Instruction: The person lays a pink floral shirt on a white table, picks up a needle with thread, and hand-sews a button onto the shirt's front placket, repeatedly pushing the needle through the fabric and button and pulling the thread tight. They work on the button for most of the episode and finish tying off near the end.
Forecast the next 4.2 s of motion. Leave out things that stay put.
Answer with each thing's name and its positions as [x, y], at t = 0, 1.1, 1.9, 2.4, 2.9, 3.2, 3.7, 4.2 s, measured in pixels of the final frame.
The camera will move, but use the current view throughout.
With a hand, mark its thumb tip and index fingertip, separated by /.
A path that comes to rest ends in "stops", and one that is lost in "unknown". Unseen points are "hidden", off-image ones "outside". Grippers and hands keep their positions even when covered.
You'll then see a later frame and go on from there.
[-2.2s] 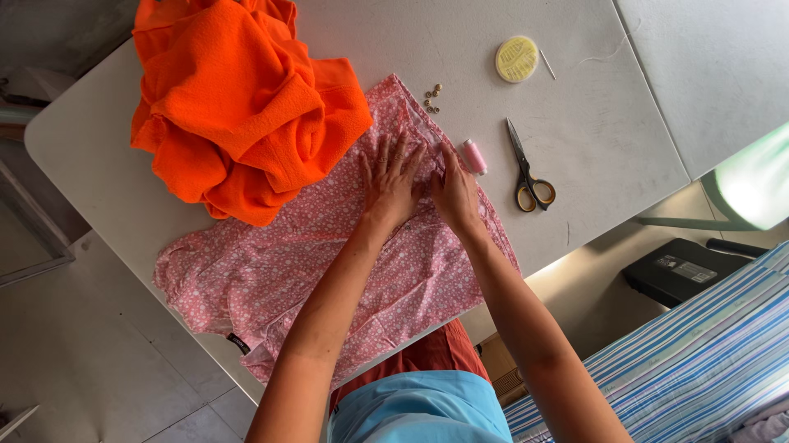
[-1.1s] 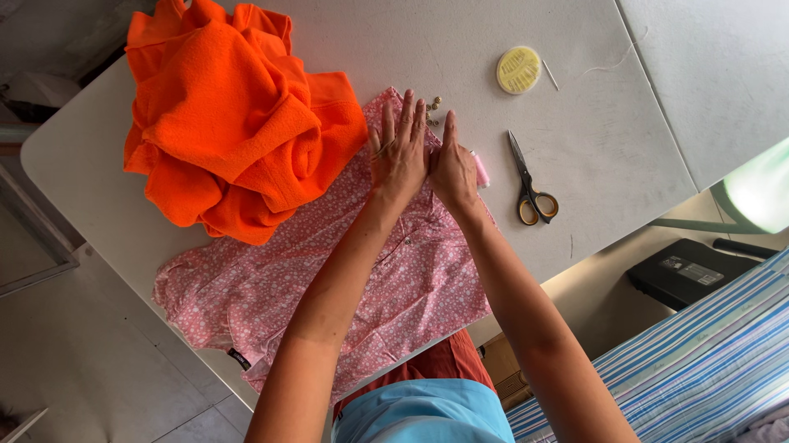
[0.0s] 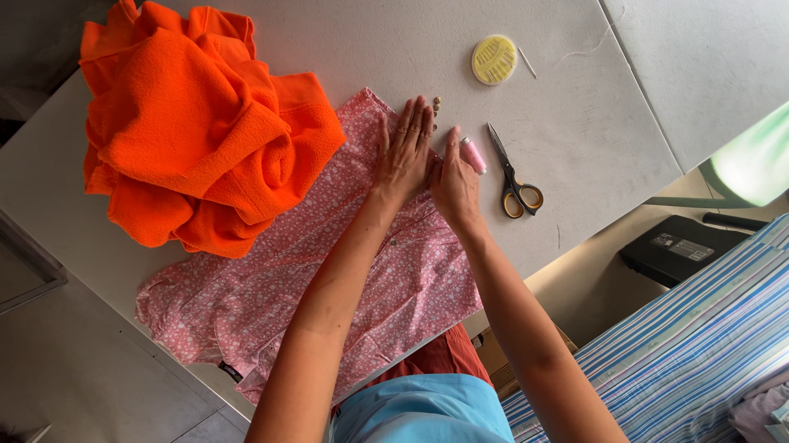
pink floral shirt: [341, 271] [348, 259] stops
left hand: [435, 148]/[427, 102] [431, 139]/[430, 112] [432, 121]/[433, 116] [434, 126]/[432, 119] [432, 126]/[431, 118] [434, 126]/[430, 123] stops
right hand: [439, 160]/[461, 127] [438, 159]/[449, 122] [438, 129]/[434, 113] [436, 132]/[435, 117] [433, 131]/[434, 120] [433, 131]/[437, 128] stops

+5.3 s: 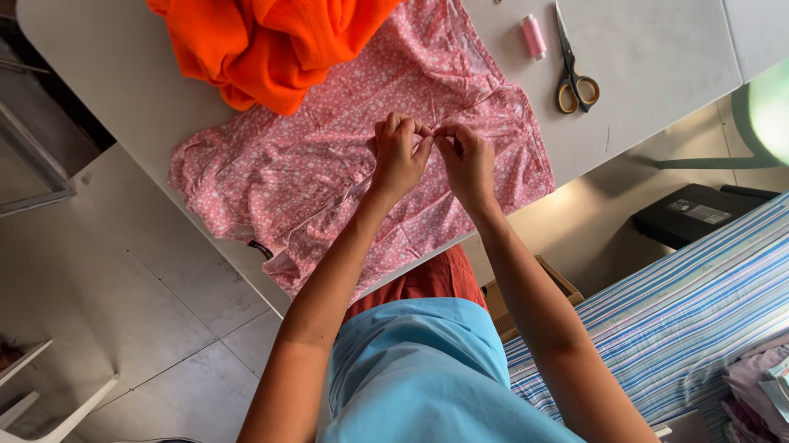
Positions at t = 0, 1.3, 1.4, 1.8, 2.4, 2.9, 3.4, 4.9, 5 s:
pink floral shirt: [367, 154] [367, 154] [367, 154] [367, 154] [367, 154] [367, 154] [367, 154] [359, 103] [359, 99]
small metallic button: [433, 134] [425, 209] [421, 213] [395, 225] [348, 225] [350, 219] hidden hidden hidden
left hand: [431, 141]/[425, 135] [424, 211]/[418, 210] [421, 214]/[415, 215] [396, 225]/[391, 225] [349, 226]/[344, 225] [352, 218]/[347, 216] [355, 205]/[351, 189] [309, 203]/[316, 137] [327, 188]/[321, 118]
right hand: [439, 136]/[441, 134] [430, 212]/[432, 208] [428, 216]/[429, 211] [399, 227]/[400, 221] [353, 228]/[354, 223] [354, 223]/[355, 217] [358, 190]/[358, 187] [366, 153]/[369, 154] [381, 137]/[383, 135]

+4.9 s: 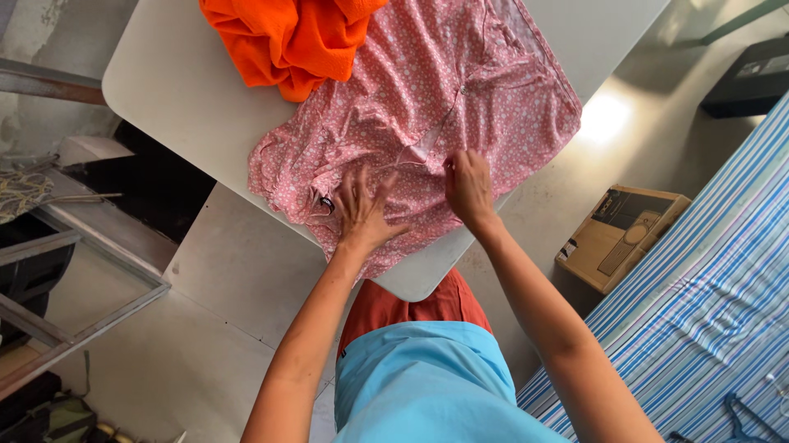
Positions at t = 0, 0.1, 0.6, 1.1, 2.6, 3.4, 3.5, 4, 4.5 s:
pink floral shirt: [419, 123] [420, 117] [427, 110] [420, 100] [418, 120] [429, 127] [430, 127] [426, 131] [420, 129]
left hand: [408, 234]/[392, 171] [421, 212]/[395, 150] [450, 166]/[424, 89] [435, 157]/[434, 81] [421, 180]/[401, 133] [419, 237]/[400, 180] [416, 240]/[400, 181] [408, 202]/[393, 168] [360, 194]/[326, 154]
right hand: [447, 163]/[451, 162] [457, 141]/[459, 138] [454, 89]/[458, 91] [463, 88]/[467, 88] [465, 139]/[467, 139] [456, 156]/[458, 154] [460, 151]/[462, 148] [454, 155]/[458, 155] [430, 167]/[433, 164]

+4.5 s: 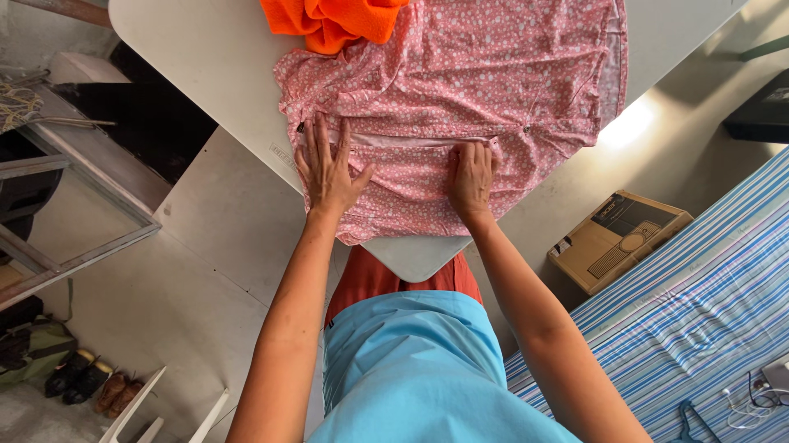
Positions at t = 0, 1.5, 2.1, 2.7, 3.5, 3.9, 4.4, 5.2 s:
pink floral shirt: [450, 108] [436, 108] [432, 103] [416, 102] [420, 123] [417, 134] [404, 148] [394, 159]
small metallic button: hidden hidden hidden [370, 143] [375, 170] [385, 191] [380, 221] [378, 210]
left hand: [374, 166]/[345, 118] [317, 135]/[293, 131] [306, 128]/[314, 137] [332, 138]/[337, 142] [348, 171]/[347, 167] [354, 204]/[357, 198] [346, 242]/[346, 228] [334, 230]/[329, 224]
right hand: [452, 150]/[456, 148] [386, 150]/[390, 149] [366, 144]/[370, 141] [372, 144]/[374, 146] [384, 177]/[382, 169] [396, 197]/[396, 187] [388, 226]/[387, 217] [386, 218]/[389, 207]

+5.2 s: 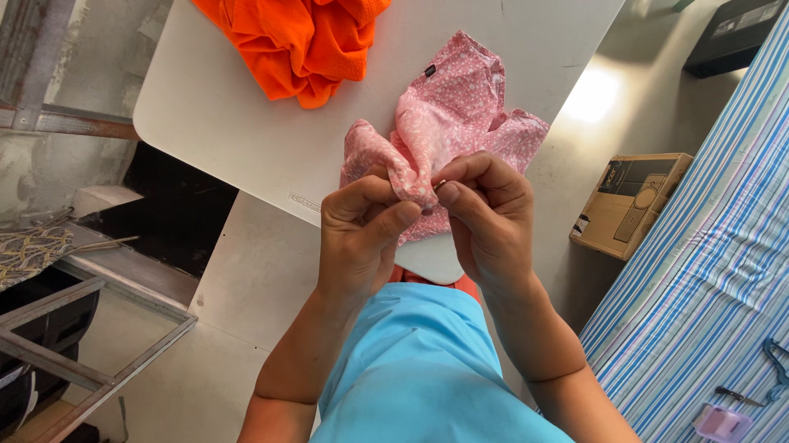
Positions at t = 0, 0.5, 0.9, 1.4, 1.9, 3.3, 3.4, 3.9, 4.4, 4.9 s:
small metallic button: [440, 185] [451, 206] [459, 214] [456, 216] [451, 222] [433, 212] [431, 211] [426, 213] [413, 199] [413, 204]
left hand: [409, 212]/[404, 208] [422, 220]/[417, 218] [434, 226]/[425, 212] [437, 226]/[428, 211] [432, 223]/[423, 207] [427, 220]/[422, 206] [424, 217]/[421, 205] [417, 217]/[415, 209] [405, 208]/[403, 193] [402, 210]/[400, 195]
right hand: [450, 190]/[450, 179] [457, 213]/[458, 201] [463, 220]/[463, 206] [464, 223]/[464, 212] [458, 227]/[461, 216] [441, 212]/[451, 203] [438, 213]/[451, 200] [432, 213]/[440, 200] [421, 203]/[430, 198] [420, 209]/[426, 204]

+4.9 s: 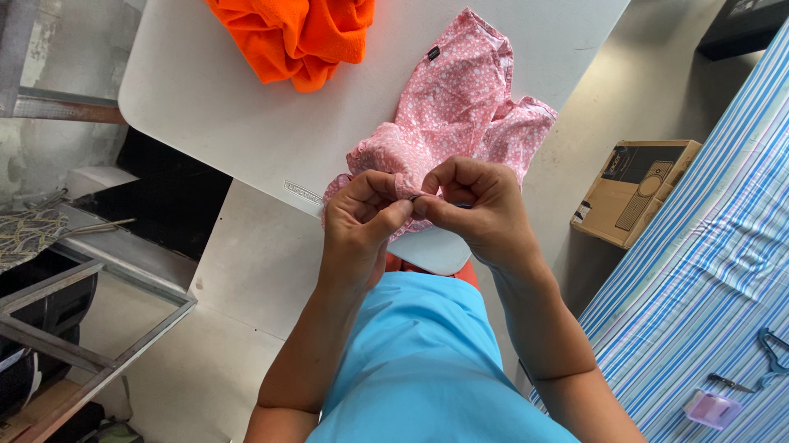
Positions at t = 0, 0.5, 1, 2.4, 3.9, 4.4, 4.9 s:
small metallic button: [414, 198] [411, 199] [415, 201] [427, 207] [412, 202] [411, 203] [402, 192]
left hand: [403, 203]/[401, 188] [398, 200]/[402, 190] [402, 202]/[403, 189] [409, 210]/[411, 191] [404, 203]/[404, 182] [403, 205]/[402, 180] [395, 194]/[390, 168]
right hand: [422, 203]/[429, 198] [427, 199]/[427, 190] [428, 198]/[430, 191] [441, 205]/[441, 196] [429, 189]/[415, 186] [443, 192]/[447, 185] [424, 189]/[415, 179]

